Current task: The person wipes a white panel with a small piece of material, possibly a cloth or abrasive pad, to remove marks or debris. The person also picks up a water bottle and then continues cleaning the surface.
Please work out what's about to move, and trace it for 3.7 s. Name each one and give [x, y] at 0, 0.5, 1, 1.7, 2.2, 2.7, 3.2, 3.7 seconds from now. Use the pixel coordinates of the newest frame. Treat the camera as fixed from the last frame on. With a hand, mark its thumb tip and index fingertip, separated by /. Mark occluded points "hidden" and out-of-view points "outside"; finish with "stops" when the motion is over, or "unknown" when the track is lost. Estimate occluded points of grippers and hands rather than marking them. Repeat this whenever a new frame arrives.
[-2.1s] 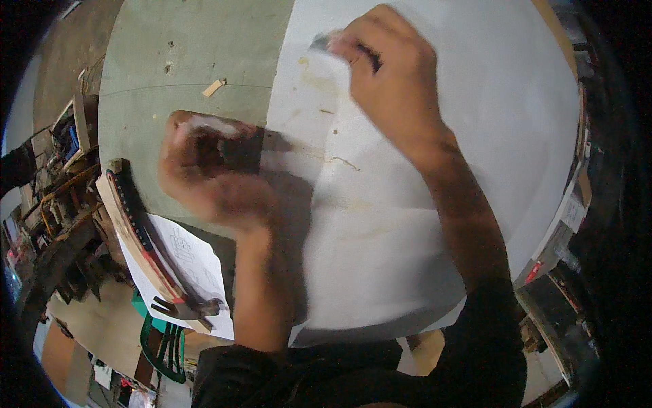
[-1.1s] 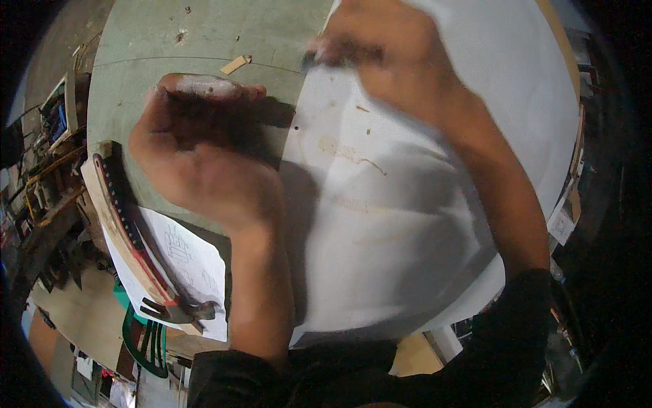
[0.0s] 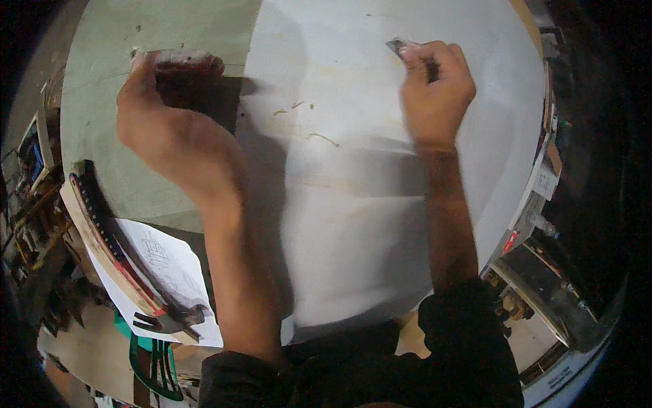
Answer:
small metal scraper blade: [396, 47] [396, 44] [399, 47] [390, 46] [383, 42] [405, 33] [381, 50] [372, 42]
left hand: [136, 80]/[188, 58] [180, 24]/[216, 45] [157, 54]/[205, 49] [173, 41]/[226, 46] [199, 23]/[233, 42] [212, 19]/[244, 42] [212, 27]/[243, 46] [222, 23]/[252, 44]
right hand: [410, 55]/[413, 55] [404, 54]/[410, 57] [409, 56]/[416, 59] [404, 56]/[409, 59] [405, 46]/[412, 48] [414, 44]/[416, 45] [394, 45]/[408, 49] [384, 33]/[391, 31]

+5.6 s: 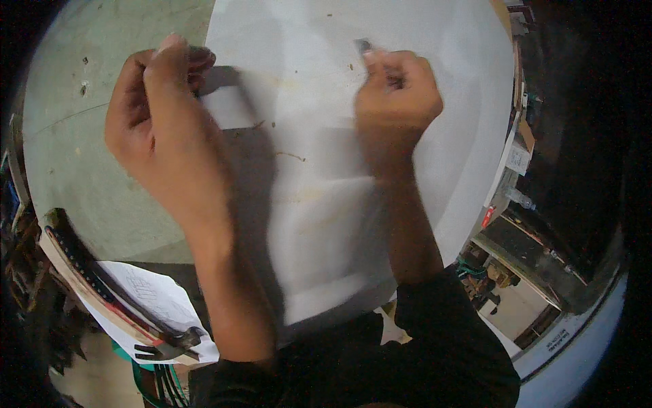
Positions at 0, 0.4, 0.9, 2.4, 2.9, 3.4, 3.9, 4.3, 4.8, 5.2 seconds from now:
small metal scraper blade: [364, 47] [379, 39] [357, 42] [335, 67] [351, 50] [336, 28] [329, 135] [395, 121] [435, 123] [413, 108]
left hand: [173, 40]/[198, 59] [172, 45]/[199, 63] [169, 47]/[196, 56] [171, 52]/[197, 60] [186, 49]/[208, 58] [195, 42]/[215, 54] [211, 32]/[217, 48] [307, 78]/[292, 16] [313, 231]/[298, 185] [308, 193]/[272, 139]
right hand: [379, 56]/[382, 58] [379, 56]/[382, 58] [380, 52]/[378, 53] [356, 55]/[363, 60] [363, 45]/[380, 50] [355, 31]/[368, 34] [359, 127]/[359, 133] [406, 129]/[409, 134] [435, 130]/[435, 131] [417, 115]/[416, 118]

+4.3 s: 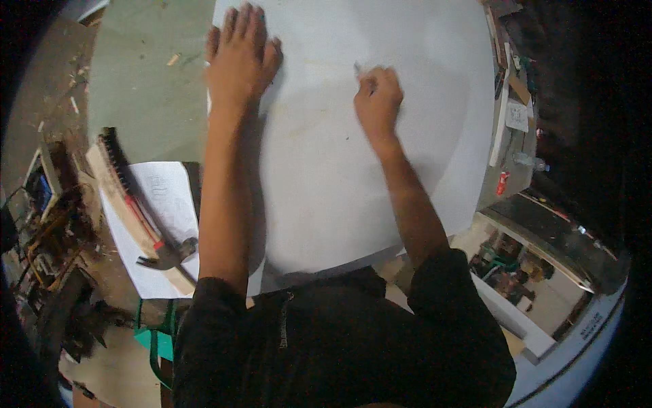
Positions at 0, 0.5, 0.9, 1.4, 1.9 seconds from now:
small metal scraper blade: [359, 70] [402, 73] [377, 62] [363, 58] [356, 56]
left hand: [277, 42]/[261, 9] [293, 149]/[274, 106] [286, 118]/[254, 75] [271, 95]/[230, 58] [271, 127]/[226, 87]
right hand: [370, 75]/[373, 79] [402, 78]/[406, 82] [380, 67]/[384, 72] [372, 65]/[376, 68] [361, 63]/[366, 64]

